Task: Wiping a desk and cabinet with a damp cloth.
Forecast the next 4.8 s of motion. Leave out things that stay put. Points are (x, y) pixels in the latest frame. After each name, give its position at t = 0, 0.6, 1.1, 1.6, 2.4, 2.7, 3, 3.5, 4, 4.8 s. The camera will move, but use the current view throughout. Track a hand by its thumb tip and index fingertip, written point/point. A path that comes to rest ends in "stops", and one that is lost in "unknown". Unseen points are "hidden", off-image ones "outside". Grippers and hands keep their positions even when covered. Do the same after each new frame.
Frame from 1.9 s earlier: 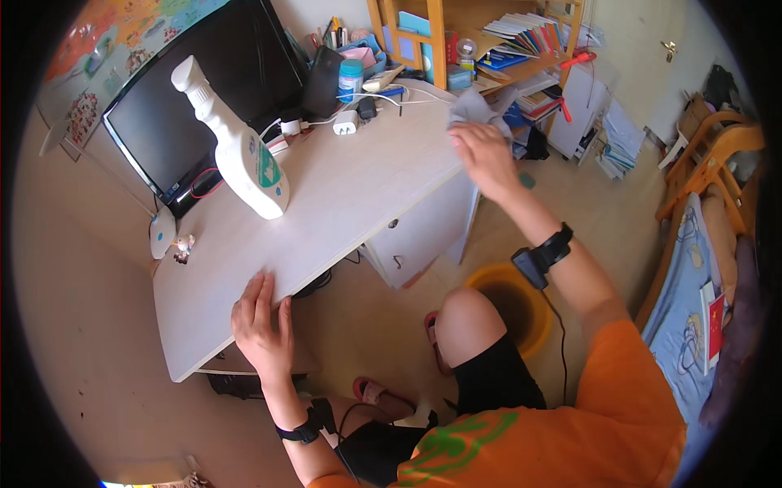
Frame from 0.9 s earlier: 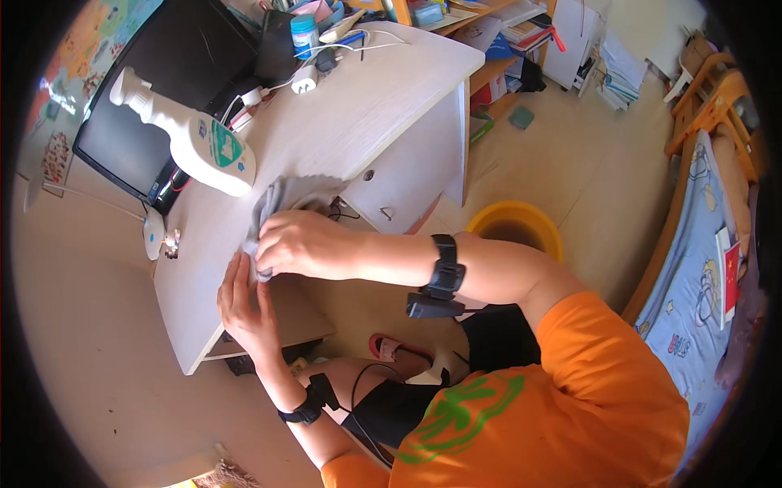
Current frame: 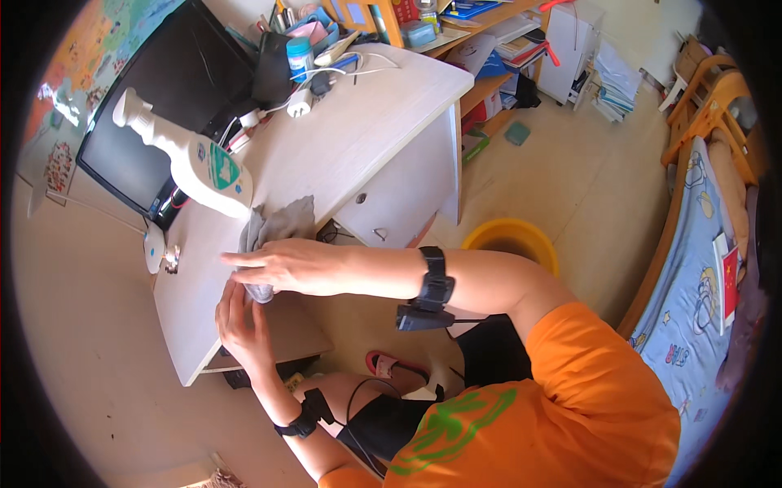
gray cleaning cloth: (271, 232) (415, 81) (424, 82) (435, 95) (438, 99) (421, 85) (422, 86) (404, 77) (436, 84) (461, 100)
right hand: (273, 286)/(251, 277) (413, 76)/(413, 70) (408, 70)/(408, 63) (427, 83)/(420, 75) (420, 83)/(403, 72) (392, 63)/(376, 48) (400, 76)/(385, 63) (369, 56)/(360, 50) (403, 68)/(390, 65) (434, 80)/(409, 72)

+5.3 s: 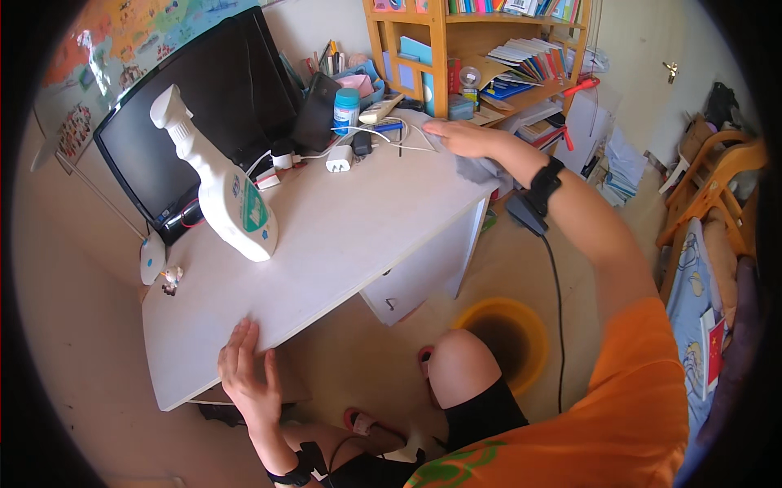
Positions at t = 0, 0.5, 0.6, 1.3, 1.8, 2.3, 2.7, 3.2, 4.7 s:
gray cleaning cloth: (477, 167) (494, 189) (482, 199) (466, 189) (461, 166) (493, 209) (484, 196) (468, 188) (472, 199)
right hand: (443, 138)/(424, 127) (474, 160)/(452, 151) (482, 179)/(458, 168) (454, 161)/(438, 153) (439, 134)/(418, 129) (478, 174)/(453, 166) (463, 152)/(439, 148) (444, 145)/(427, 137) (472, 160)/(459, 150)

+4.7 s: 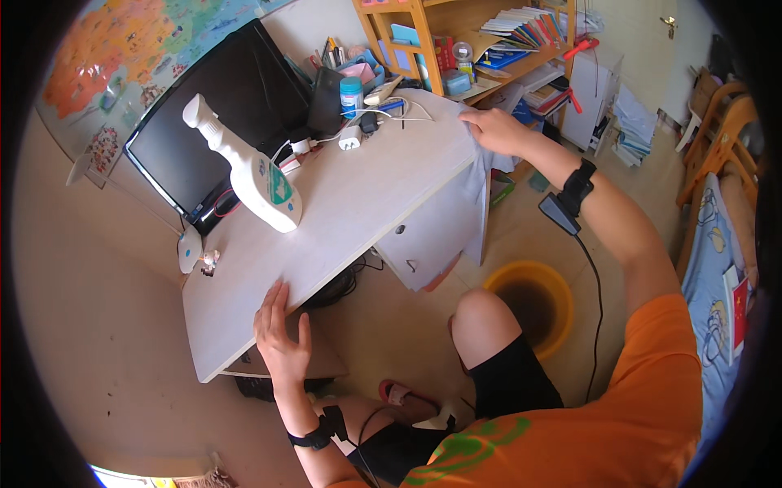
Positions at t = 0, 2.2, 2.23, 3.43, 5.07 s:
gray cleaning cloth: (479, 161) (409, 186) (391, 198) (329, 299) (431, 206)
left hand: (299, 318)/(285, 287) (299, 365)/(282, 342) (299, 372)/(283, 351) (365, 404)/(367, 393) (382, 394)/(388, 381)
right hand: (473, 125)/(461, 118) (416, 215)/(382, 210) (399, 229)/(365, 225) (317, 284)/(296, 282) (431, 196)/(414, 193)

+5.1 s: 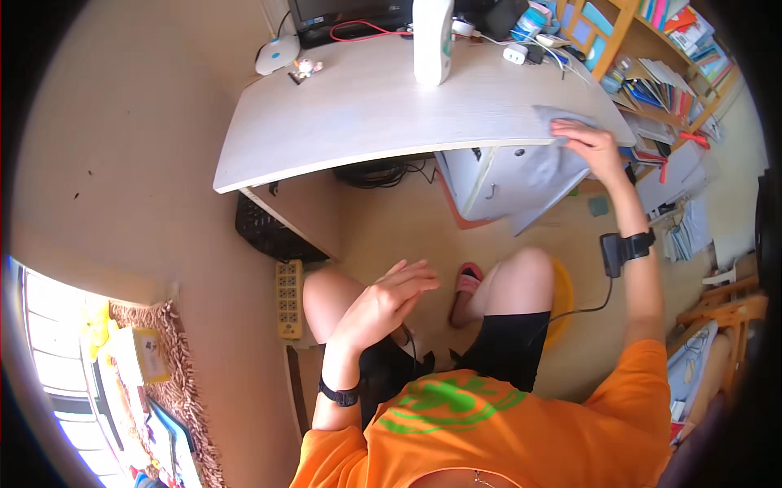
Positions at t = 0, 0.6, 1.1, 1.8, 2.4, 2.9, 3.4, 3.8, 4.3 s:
gray cleaning cloth: (557, 152) (380, 138) (551, 156) (593, 151) (591, 130) (594, 137) (579, 126) (575, 121) (599, 157)
left hand: (419, 293)/(433, 283) (404, 278)/(417, 270) (419, 189)/(418, 188) (508, 130)/(518, 103) (509, 139)/(515, 108) stops
right hand: (562, 145)/(552, 132) (334, 174)/(319, 168) (537, 149)/(529, 133) (593, 144)/(588, 130) (591, 93)/(585, 86) (596, 101)/(593, 89) (583, 91)/(580, 80) (580, 89)/(577, 81) (611, 119)/(608, 112)

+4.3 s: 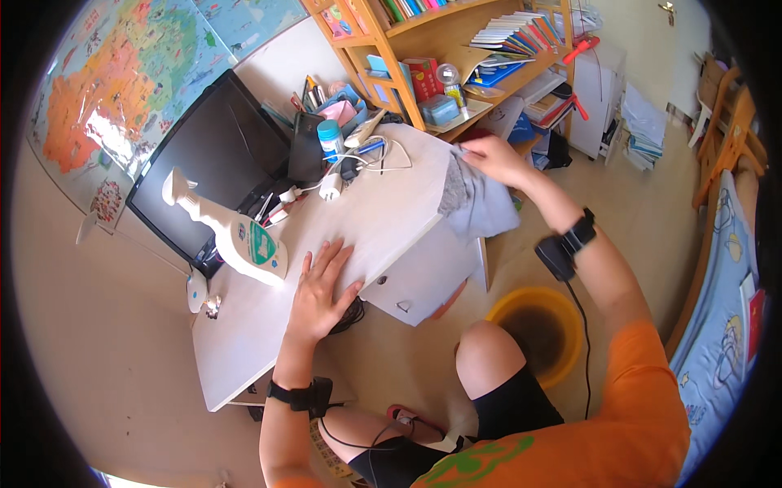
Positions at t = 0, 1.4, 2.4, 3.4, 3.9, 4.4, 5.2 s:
gray cleaning cloth: (477, 199) (212, 433) (200, 339) (206, 364) (223, 407) (240, 403) (257, 399)
left hand: (359, 284)/(348, 251) (214, 427)/(216, 422) (198, 342)/(213, 340) (204, 371)/(216, 364) (212, 405)/(221, 398) (230, 403)/(228, 396) (260, 400)/(255, 400)
right hand: (460, 154)/(455, 146) (299, 290)/(288, 275) (297, 295)/(294, 280) (298, 305)/(288, 292) (295, 296)/(289, 282) (298, 293)/(290, 281) (295, 289)/(288, 278)

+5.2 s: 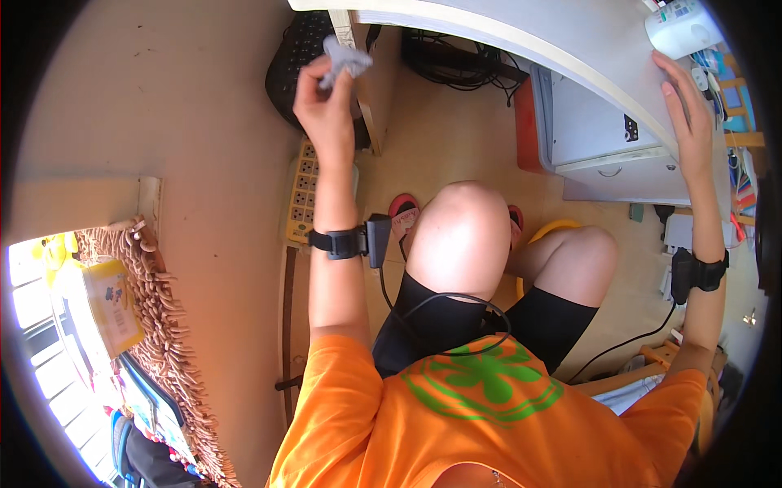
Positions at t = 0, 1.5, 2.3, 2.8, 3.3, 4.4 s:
gray cleaning cloth: (346, 61) (347, 81) (328, 70) (338, 31) (336, 37) (346, 45)
left hand: (349, 66)/(339, 60) (351, 80)/(340, 79) (337, 62)/(328, 59) (335, 26)/(325, 25) (338, 40)/(328, 36) (342, 20)/(333, 19)

